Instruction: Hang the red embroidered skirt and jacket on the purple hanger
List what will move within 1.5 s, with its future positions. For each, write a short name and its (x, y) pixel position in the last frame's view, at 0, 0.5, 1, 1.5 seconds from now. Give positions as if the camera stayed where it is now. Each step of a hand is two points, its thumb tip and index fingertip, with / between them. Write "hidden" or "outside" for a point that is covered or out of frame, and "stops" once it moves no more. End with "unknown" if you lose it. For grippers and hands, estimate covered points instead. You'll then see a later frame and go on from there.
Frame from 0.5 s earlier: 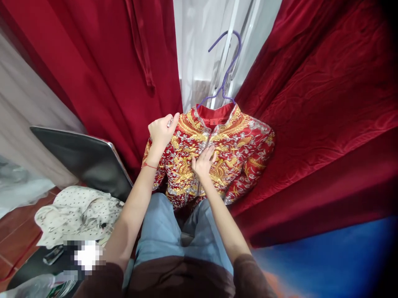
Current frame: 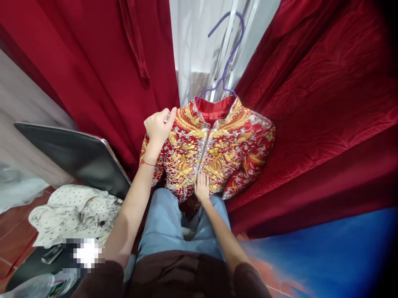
left hand: (174, 109)/(168, 124) (164, 125)/(159, 119) (150, 175)/(146, 179) (134, 182)/(127, 187)
right hand: (195, 183)/(198, 174) (223, 177)/(225, 169) (256, 175)/(257, 167) (265, 172)/(274, 177)

